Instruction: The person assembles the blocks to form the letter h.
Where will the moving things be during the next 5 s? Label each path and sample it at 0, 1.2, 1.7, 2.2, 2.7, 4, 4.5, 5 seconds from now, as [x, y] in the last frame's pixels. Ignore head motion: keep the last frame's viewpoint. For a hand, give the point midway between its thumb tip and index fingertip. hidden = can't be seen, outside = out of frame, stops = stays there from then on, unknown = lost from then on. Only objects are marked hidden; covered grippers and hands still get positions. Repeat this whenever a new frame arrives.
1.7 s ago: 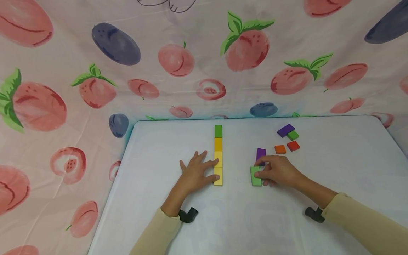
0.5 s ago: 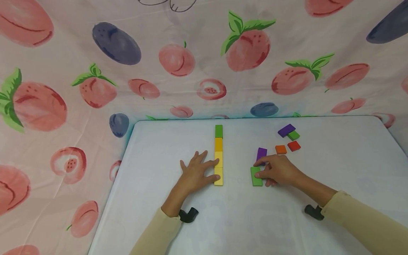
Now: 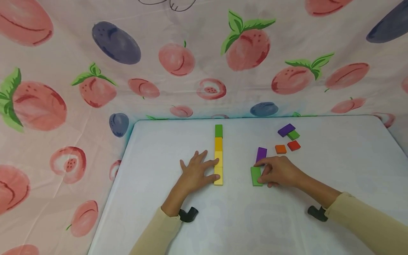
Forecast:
right hand: [257, 174] [258, 174] [258, 174] [262, 163] [264, 155] [263, 154] stops

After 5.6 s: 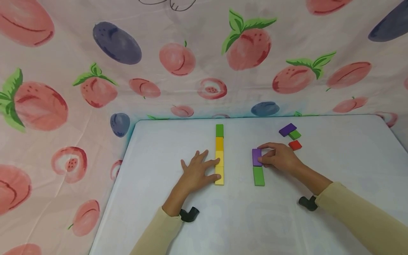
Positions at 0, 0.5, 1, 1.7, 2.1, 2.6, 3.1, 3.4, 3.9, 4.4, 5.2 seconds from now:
right hand: [259, 154] [259, 156] [259, 155] [259, 156] [258, 156] [257, 158] [257, 158] [257, 159] [257, 158] [263, 150] [287, 128]

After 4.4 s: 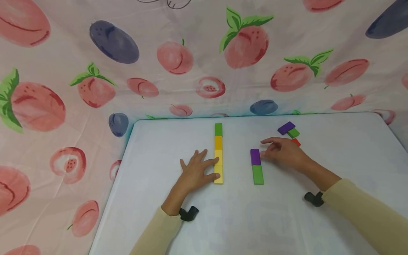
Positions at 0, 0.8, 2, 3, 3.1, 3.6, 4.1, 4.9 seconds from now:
purple rectangular block: [286, 127] [285, 129] [287, 128] [286, 132] [286, 132] [275, 132] [263, 133] [242, 133]
right hand: [262, 149] [286, 126] [288, 127] [288, 129] [288, 130] [277, 131] [264, 131] [245, 130]

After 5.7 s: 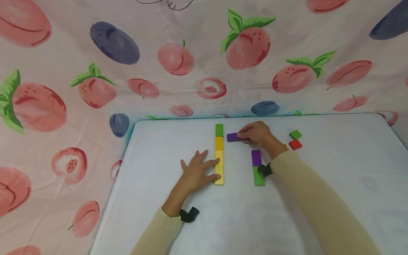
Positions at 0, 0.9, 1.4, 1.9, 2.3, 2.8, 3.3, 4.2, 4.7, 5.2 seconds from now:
right hand: [240, 134] [239, 135] [239, 137] [238, 136] [238, 136] [237, 136] [238, 136] [240, 130] [261, 120] [278, 136]

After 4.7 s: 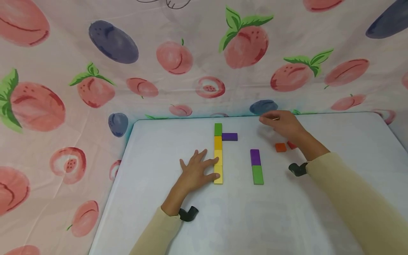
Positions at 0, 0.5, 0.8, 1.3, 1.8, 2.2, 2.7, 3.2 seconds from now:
orange square block: [280, 147] [280, 147] [280, 147] [280, 148] [280, 148] [281, 147] [276, 145] [268, 144]
right hand: [260, 119] [276, 135] [280, 143] [281, 146] [282, 147] [283, 149] [276, 145] [269, 144]

